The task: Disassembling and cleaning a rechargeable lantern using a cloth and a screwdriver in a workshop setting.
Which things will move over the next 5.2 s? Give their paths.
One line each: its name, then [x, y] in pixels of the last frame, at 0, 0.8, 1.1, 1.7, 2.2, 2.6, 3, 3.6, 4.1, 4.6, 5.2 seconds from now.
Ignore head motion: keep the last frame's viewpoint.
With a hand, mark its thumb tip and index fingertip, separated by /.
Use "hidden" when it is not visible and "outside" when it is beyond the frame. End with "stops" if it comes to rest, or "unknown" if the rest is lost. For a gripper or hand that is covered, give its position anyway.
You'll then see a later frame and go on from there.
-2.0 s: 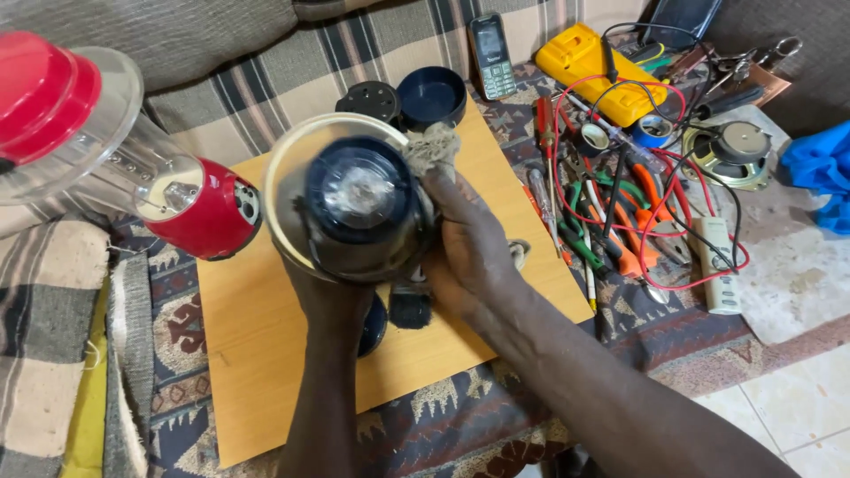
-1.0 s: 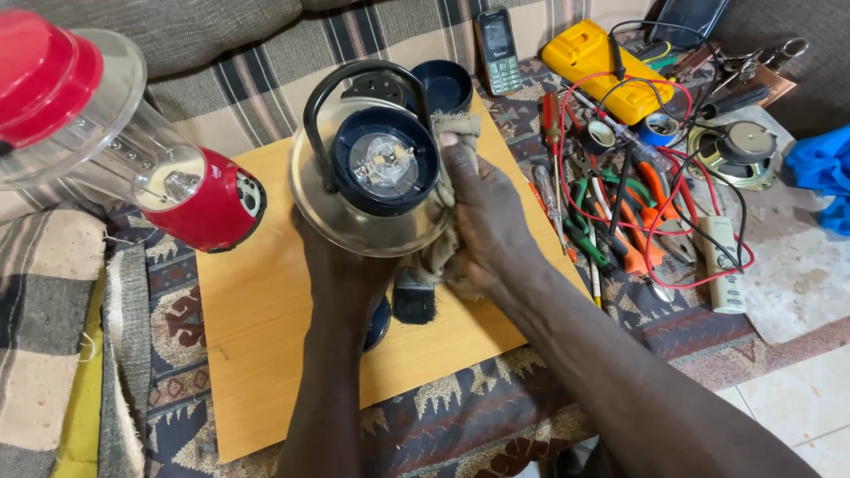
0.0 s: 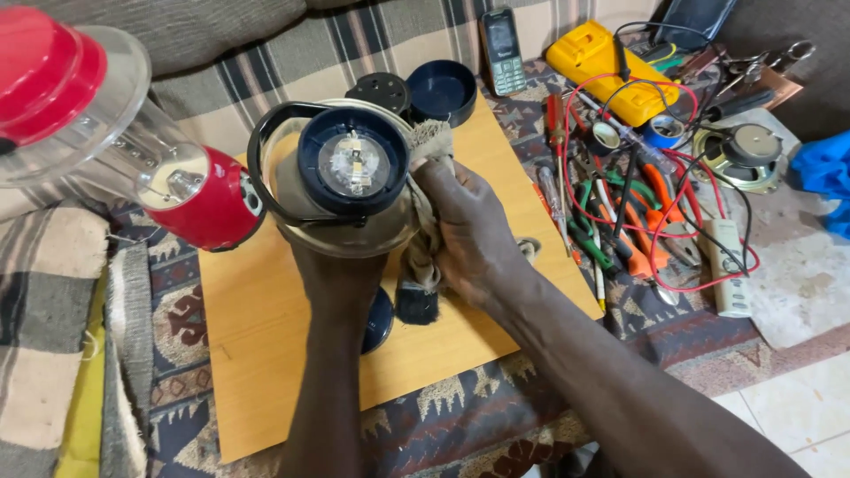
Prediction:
dark blue lantern: [343, 179] [340, 177] [318, 170] [340, 162] [308, 167] [317, 170] [262, 139] [274, 137] [276, 116] [278, 97] [278, 97]
red lantern: [122, 146] [122, 146] [122, 146] [122, 146] [122, 146] [122, 146] [122, 146] [122, 146] [122, 146] [122, 146] [105, 143]
beige cleaning cloth: [425, 199] [421, 204] [404, 210] [437, 192] [382, 193] [431, 212] [448, 214] [435, 218] [429, 225] [429, 224] [421, 206]
left hand: [376, 179]/[309, 158] [387, 180]/[322, 160] [396, 174]/[327, 151] [382, 188]/[356, 172] [363, 155]/[288, 139] [358, 169]/[293, 125] [340, 155]/[262, 125] [333, 190]/[257, 196] [355, 179]/[298, 177] [280, 183]/[262, 187] [209, 146]/[89, 153]
right hand: [408, 164]/[409, 185] [408, 167]/[405, 180] [401, 181]/[391, 206] [434, 139]/[436, 170] [371, 215]/[361, 190] [422, 167]/[411, 180] [464, 167]/[456, 183] [423, 167]/[418, 188] [420, 176]/[417, 201] [415, 179]/[415, 203] [411, 208]/[439, 205]

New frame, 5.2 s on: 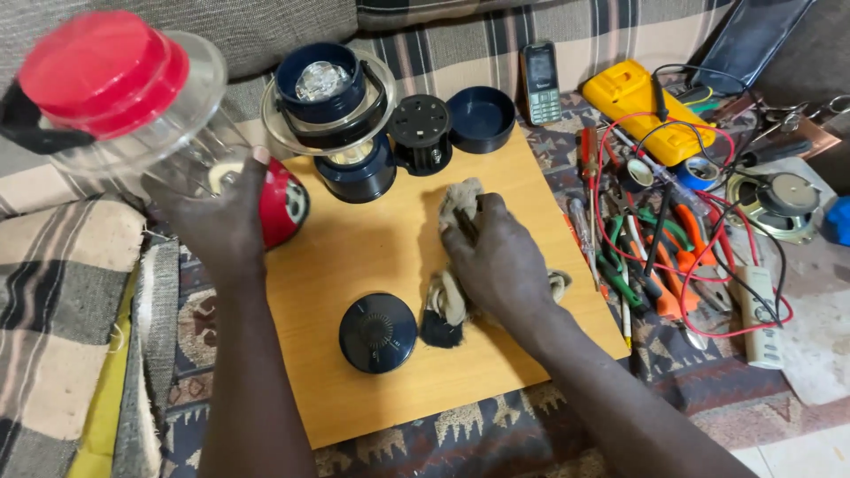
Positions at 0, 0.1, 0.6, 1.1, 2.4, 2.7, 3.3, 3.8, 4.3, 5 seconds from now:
red lantern: [173, 143] [189, 152] [181, 230] [237, 234] [244, 235] [242, 242] [241, 245] [235, 245] [222, 232] [275, 178]
beige cleaning cloth: [457, 226] [459, 226] [466, 222] [466, 222] [466, 222] [466, 222] [466, 222] [445, 277] [482, 210] [369, 207]
left hand: [260, 151]/[151, 150] [273, 164]/[157, 155] [203, 204]/[224, 194] [228, 220]/[277, 191] [266, 213]/[299, 204] [266, 208]/[290, 212] [257, 209]/[287, 217] [222, 213]/[266, 202] [270, 202]/[270, 199] [329, 210]/[300, 185]
right hand: [448, 227]/[474, 226] [448, 222]/[476, 223] [375, 283]/[399, 191] [369, 327]/[383, 184] [372, 227]/[379, 191] [375, 234]/[377, 206] [361, 229]/[371, 204] [445, 216]/[453, 198] [506, 170]/[501, 166] [380, 263]/[370, 212]

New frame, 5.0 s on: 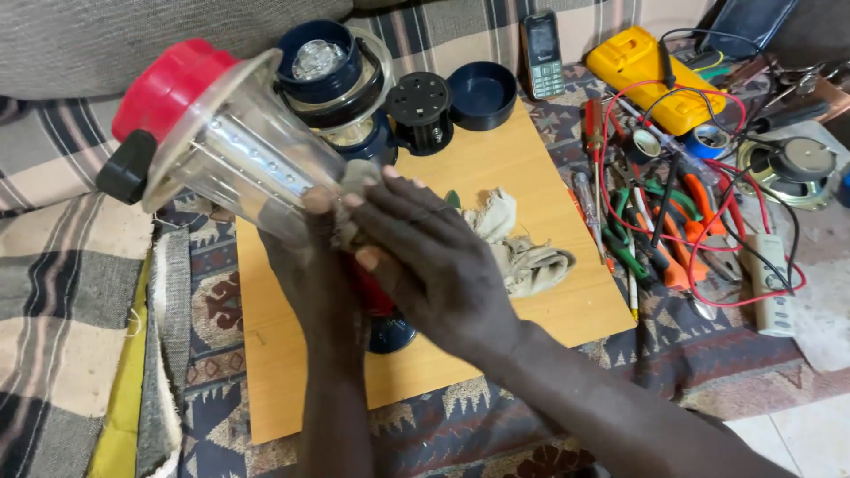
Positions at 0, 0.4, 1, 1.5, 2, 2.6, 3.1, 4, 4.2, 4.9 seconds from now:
red lantern: [259, 166] [339, 186] [288, 187] [258, 168] [271, 194] [273, 186] [216, 218] [228, 209] [231, 208] [251, 215]
beige cleaning cloth: [356, 193] [392, 166] [370, 204] [409, 238] [438, 254] [441, 251] [379, 256] [426, 244] stops
left hand: [314, 197]/[289, 174] [365, 213]/[344, 165] [328, 201]/[291, 171] [320, 198]/[262, 161] [313, 211]/[265, 163] [268, 195]/[303, 159] [212, 202]/[228, 202] [196, 216]/[204, 184] [221, 197]/[296, 178] [207, 205]/[262, 179]
right hand: [368, 248]/[356, 197] [408, 178]/[387, 112] [382, 211]/[363, 224] [394, 212]/[383, 204] [407, 198]/[389, 199] [418, 195]/[402, 204] [390, 264]/[380, 262] [335, 313]/[369, 169] [334, 327]/[368, 163] [321, 326]/[365, 160]

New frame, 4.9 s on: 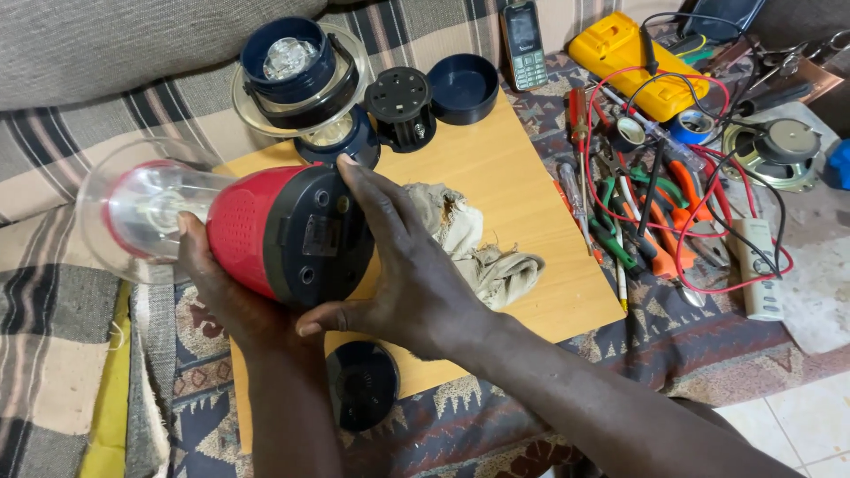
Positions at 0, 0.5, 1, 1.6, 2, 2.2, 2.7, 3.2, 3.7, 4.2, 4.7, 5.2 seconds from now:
red lantern: [228, 226] [190, 216] [180, 223] [192, 209] [207, 210] [217, 210] [184, 225] [176, 235] [180, 242] [183, 244] [174, 245] [176, 237]
red-handled screwdriver: [579, 138] [579, 138] [579, 138] [579, 138] [579, 138] [579, 113] [572, 99] [451, 156] [396, 184] [386, 188] [380, 195] [391, 166]
left hand: [181, 218]/[240, 187] [208, 215]/[275, 180] [192, 232]/[256, 184] [229, 221]/[283, 171] [221, 226]/[286, 163] [211, 229]/[291, 162] [199, 221]/[256, 175] [182, 221]/[243, 184] [172, 224]/[243, 188] [167, 228]/[239, 193] [158, 226]/[225, 201] [164, 224]/[229, 190]
right hand: [307, 336]/[345, 163] [333, 314]/[366, 154] [329, 316]/[352, 167] [354, 304]/[359, 147] [564, 138]/[574, 119] [566, 147]/[587, 129] [578, 73]/[583, 93] [524, 110]/[520, 110] [478, 151]/[506, 121] [464, 155]/[494, 128] [447, 161]/[469, 150] [474, 140]/[496, 126]

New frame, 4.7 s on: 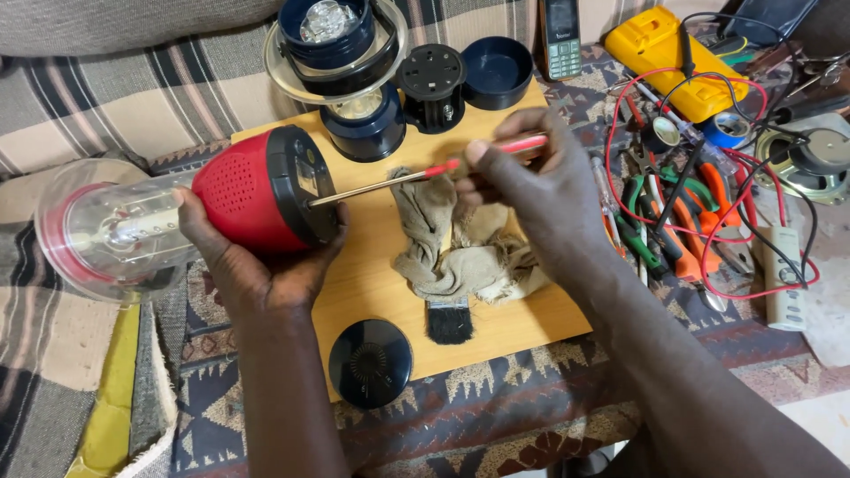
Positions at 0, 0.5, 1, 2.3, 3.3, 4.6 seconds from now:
red lantern: [193, 212] [196, 204] [194, 201] [174, 208] [185, 203] [238, 204]
red-handled screwdriver: [452, 166] [467, 136] [458, 144] [440, 154] [460, 133] [510, 136]
left hand: [181, 191]/[244, 172] [187, 188]/[249, 161] [189, 187]/[258, 155] [185, 188]/[240, 165] [210, 186]/[254, 163] [274, 190]/[304, 158]
right hand: [480, 147]/[502, 138] [510, 128]/[533, 115] [505, 121]/[509, 137] [477, 160]/[483, 152] [508, 136]/[534, 129] [483, 135]/[488, 115]

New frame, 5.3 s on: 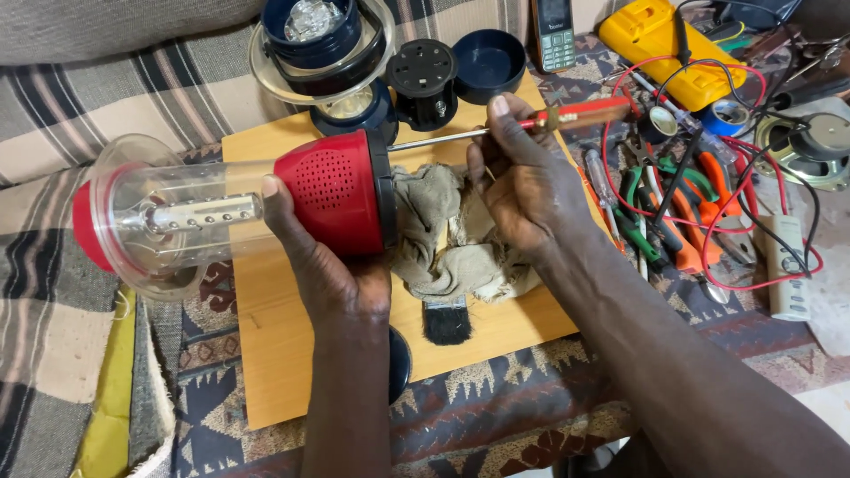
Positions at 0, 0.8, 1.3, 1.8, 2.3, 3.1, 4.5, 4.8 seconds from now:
red lantern: [239, 206] [238, 214] [245, 206] [232, 156] [239, 160] [248, 157] [244, 160] [253, 169]
red-handled screwdriver: [521, 125] [499, 129] [525, 138] [468, 178] [462, 172] [465, 172] [471, 168] [466, 163]
left hand: [271, 193]/[305, 162] [252, 201]/[295, 165] [267, 196]/[303, 161] [326, 158]/[296, 154] [298, 162]/[311, 144] [296, 160]/[326, 145] [300, 160]/[327, 151] [289, 156]/[328, 148]
right hand: [495, 112]/[500, 109] [482, 136]/[491, 107] [501, 124]/[490, 126] [436, 171]/[424, 159] [424, 170]/[425, 167] [427, 170]/[430, 156] [426, 178]/[432, 164] [405, 176]/[422, 156]

